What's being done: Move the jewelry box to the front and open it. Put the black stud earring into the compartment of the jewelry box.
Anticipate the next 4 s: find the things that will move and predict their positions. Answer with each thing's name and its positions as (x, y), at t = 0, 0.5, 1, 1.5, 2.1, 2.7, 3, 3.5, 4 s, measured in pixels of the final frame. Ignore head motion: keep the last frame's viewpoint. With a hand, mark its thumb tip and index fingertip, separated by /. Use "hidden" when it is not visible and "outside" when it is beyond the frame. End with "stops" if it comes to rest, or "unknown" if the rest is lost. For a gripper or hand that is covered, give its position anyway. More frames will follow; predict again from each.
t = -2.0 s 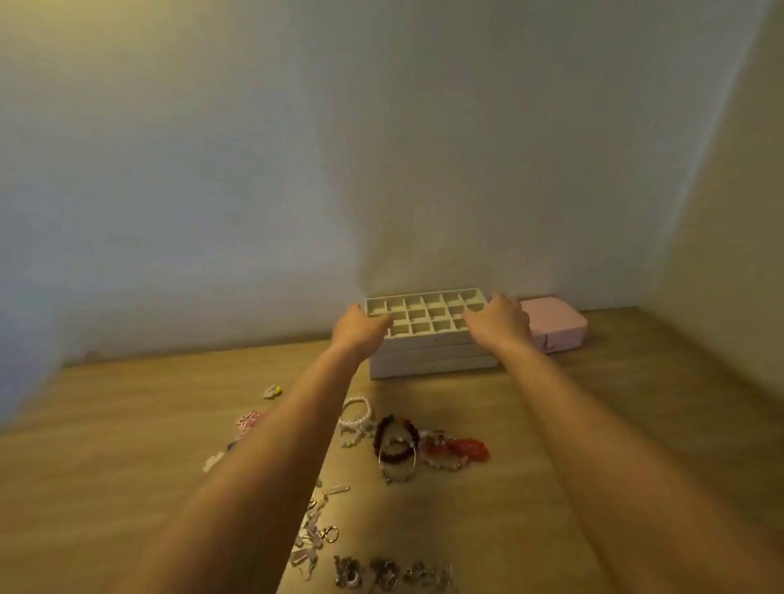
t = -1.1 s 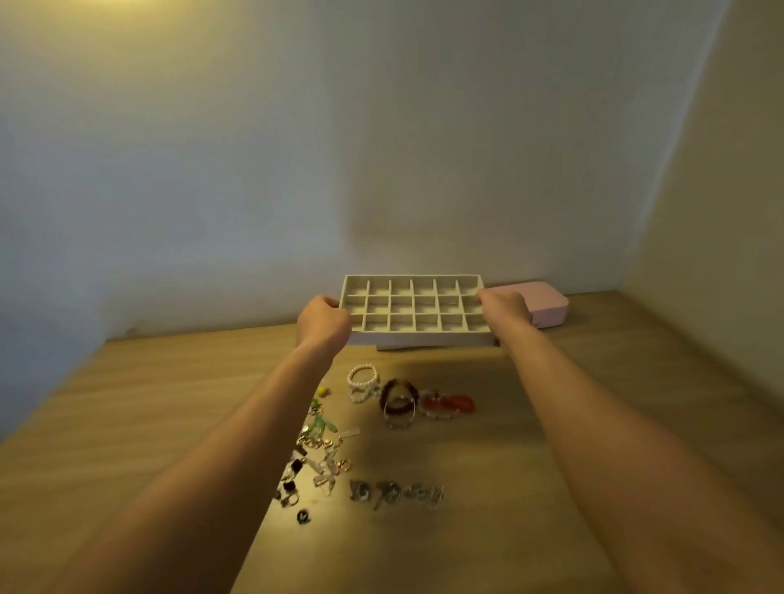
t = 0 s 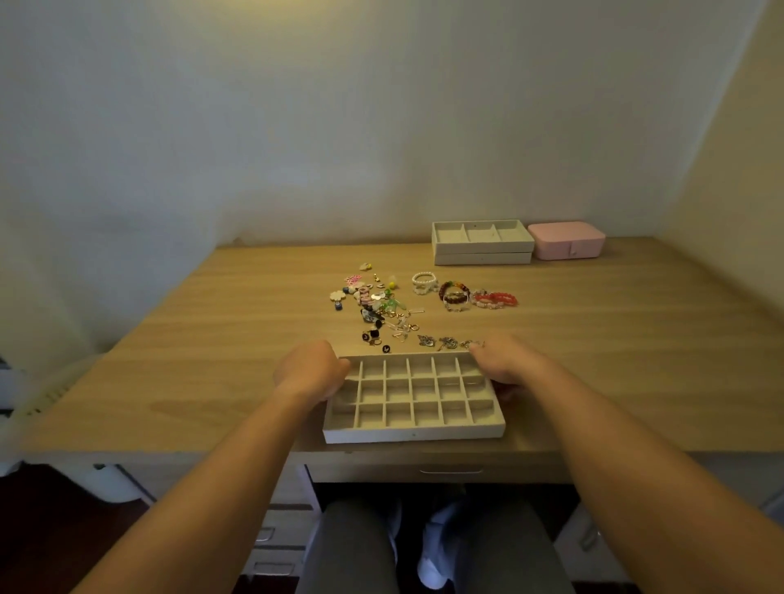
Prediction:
plain black stud earring: (374, 333) (374, 333) (378, 321) (383, 309) (386, 303) (382, 311) (354, 344) (340, 367) (348, 365)
left hand: (340, 360)/(331, 383) (341, 317)/(331, 330) (382, 333)/(374, 324) (382, 309)/(381, 306) (380, 304)/(385, 304) (377, 313)/(380, 314) (347, 320)/(346, 324) (335, 348)/(340, 351) (337, 352)/(341, 349)
right hand: (472, 344)/(482, 366) (426, 313)/(428, 320) (390, 313)/(382, 306) (388, 306)/(381, 302) (391, 303)/(383, 297) (384, 310)/(382, 310) (351, 340)/(354, 342) (337, 360)/(342, 362) (346, 353)/(340, 359)

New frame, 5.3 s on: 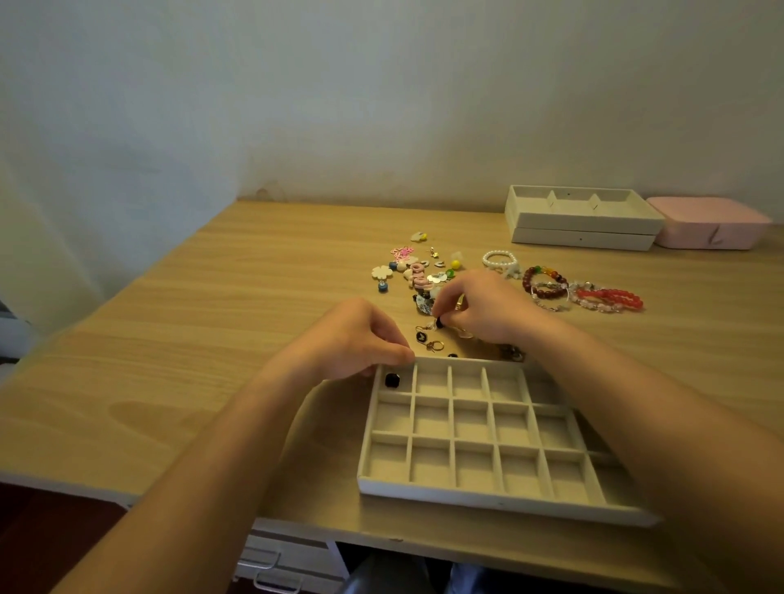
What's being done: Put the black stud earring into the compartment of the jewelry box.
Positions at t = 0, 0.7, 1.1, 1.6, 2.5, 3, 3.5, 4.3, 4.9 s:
plain black stud earring: (392, 380) (392, 380) (392, 380) (392, 380) (392, 380) (402, 381) (401, 381) (407, 384) (407, 384)
plain black stud earring: (440, 322) (431, 287) (433, 297) (419, 326) (416, 373) (418, 376) (416, 378) (423, 385) (423, 385)
left hand: (417, 355)/(413, 358) (421, 285)/(420, 282) (426, 298)/(431, 297) (411, 321)/(418, 326) (409, 365)/(415, 365) (402, 371)/(416, 365) (399, 370)/(415, 363) (368, 359)/(408, 374) (380, 352)/(407, 365)
right hand: (441, 315)/(428, 314) (438, 293)/(429, 290) (437, 300)/(433, 295) (417, 313)/(415, 321) (413, 360)/(411, 365) (416, 366)/(410, 366) (416, 364)/(412, 366) (425, 352)/(401, 368) (426, 340)/(405, 357)

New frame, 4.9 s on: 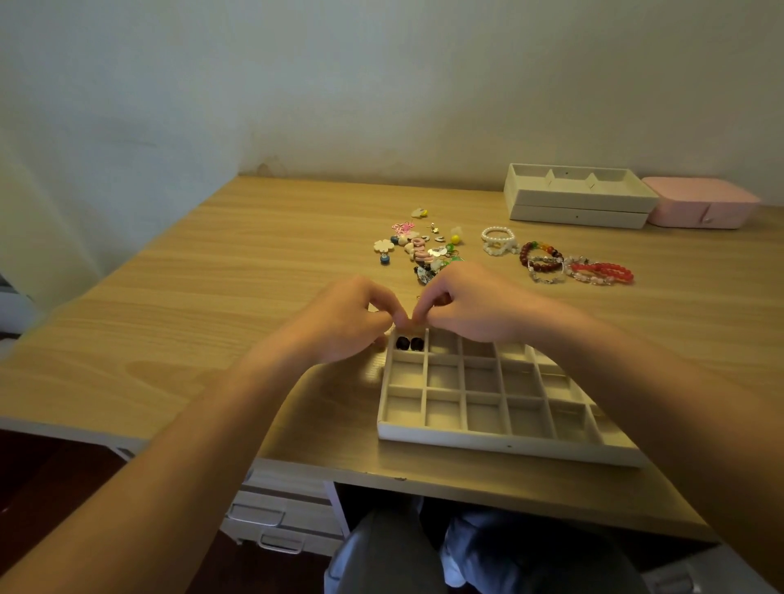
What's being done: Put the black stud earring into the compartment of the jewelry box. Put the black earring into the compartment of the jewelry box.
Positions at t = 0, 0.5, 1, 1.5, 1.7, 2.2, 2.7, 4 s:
round black earring with butterfly motif: (424, 304) (424, 304) (450, 274) (444, 271) (441, 269) (450, 260) (453, 285) (446, 350)
left hand: (382, 317)/(409, 328) (414, 302)/(416, 308) (441, 275)/(443, 272) (430, 289)/(426, 276) (430, 274)/(434, 268) (441, 265)/(445, 253) (448, 286)/(440, 275) (416, 308)/(436, 303)
right hand: (426, 307)/(406, 323) (453, 288)/(452, 302) (453, 261)/(446, 263) (460, 291)/(446, 274) (450, 271)/(442, 266) (450, 272)/(451, 255) (453, 281)/(450, 287) (448, 333)/(440, 338)

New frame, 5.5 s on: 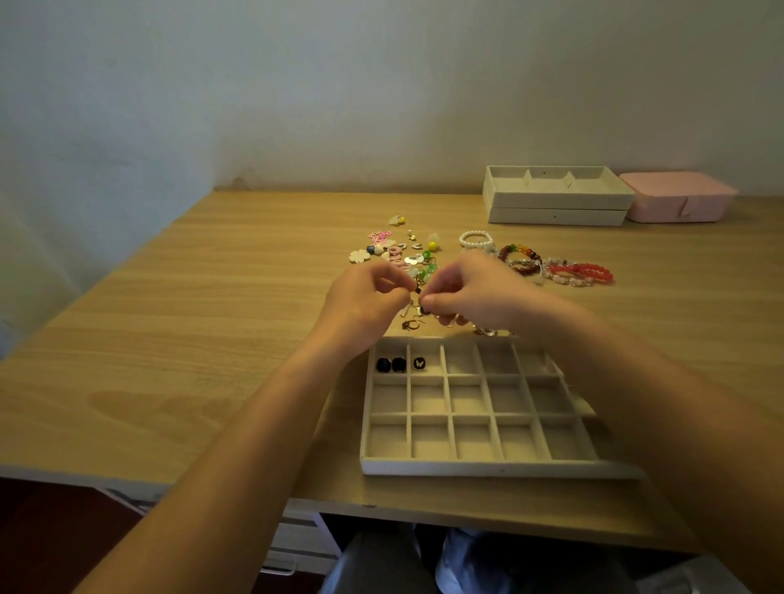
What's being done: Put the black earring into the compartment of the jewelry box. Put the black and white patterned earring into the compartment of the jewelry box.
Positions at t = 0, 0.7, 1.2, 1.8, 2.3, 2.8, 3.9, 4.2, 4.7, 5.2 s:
round black earring with butterfly motif: (424, 309) (445, 285) (430, 304) (434, 352) (430, 361) stops
left hand: (410, 292)/(417, 287) (437, 283)/(441, 278) (430, 310)/(429, 298) (409, 322)/(411, 318) (414, 341)/(430, 346) (409, 340)/(430, 348) (402, 340)/(429, 355) (403, 340)/(432, 349) (397, 320)/(411, 318) (413, 273)/(418, 267)
right hand: (422, 302)/(418, 307) (450, 286)/(444, 273) (435, 302)/(433, 304) (429, 344)/(429, 347) (431, 345)/(421, 351) (436, 340)/(413, 349) (442, 342)/(418, 354) (439, 340)/(417, 353) (441, 309)/(431, 318) (432, 279)/(420, 266)

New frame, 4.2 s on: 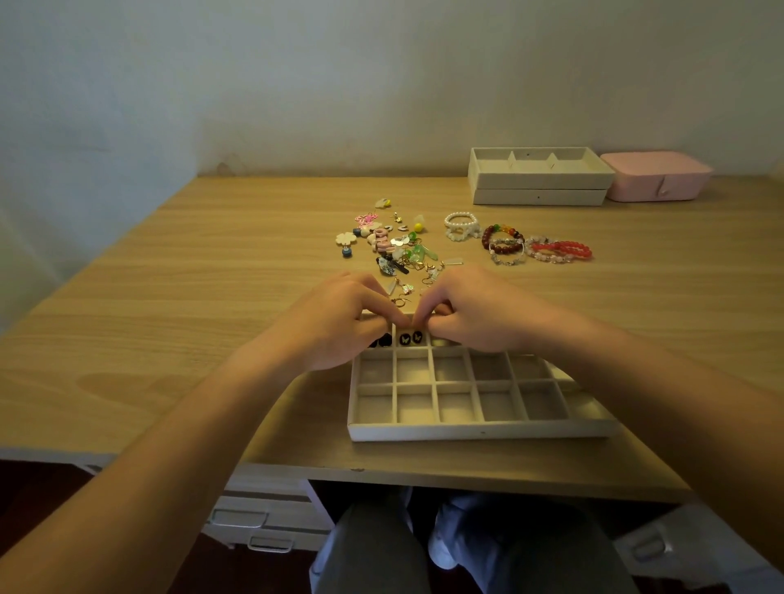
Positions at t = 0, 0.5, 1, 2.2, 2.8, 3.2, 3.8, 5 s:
black and white patterned fan earring: (386, 266) (386, 266) hidden (415, 218) (414, 206) (419, 206) (457, 219) (457, 314)
left hand: (388, 316)/(416, 323) (382, 297)/(395, 294) (398, 253)/(403, 248) (408, 227)/(412, 209) (424, 209)/(421, 201) (408, 221)/(414, 213) (427, 253)/(444, 243) (439, 301)/(435, 298)
right hand: (423, 315)/(402, 328) (424, 285)/(415, 295) (417, 258)/(405, 247) (421, 202)/(413, 201) (421, 184)/(418, 183) (434, 184)/(431, 179) (465, 194)/(452, 190) (448, 274)/(445, 273)

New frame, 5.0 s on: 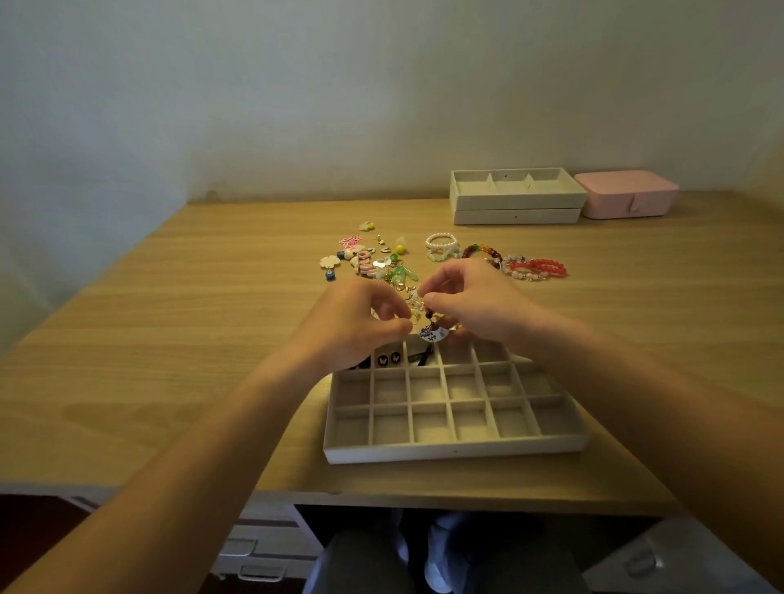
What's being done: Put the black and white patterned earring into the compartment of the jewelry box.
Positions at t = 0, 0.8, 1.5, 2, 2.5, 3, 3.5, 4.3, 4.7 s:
black and white patterned fan earring: (432, 333) (428, 354) (428, 356) (423, 357) stops
left hand: (414, 321)/(411, 318) (424, 343)/(424, 345) (416, 348)/(417, 348) (409, 345)/(411, 349) (420, 348)/(417, 352) (397, 355)/(429, 361) (385, 332)/(402, 346) (374, 302)/(390, 311) (370, 285)/(376, 279)
right hand: (423, 295)/(420, 294) (421, 331)/(419, 320) (423, 329)/(415, 323) (421, 350)/(417, 331) (422, 333)/(415, 324) (420, 327)/(411, 318) (413, 328)/(413, 318) (426, 293)/(406, 314) (400, 262)/(389, 265)

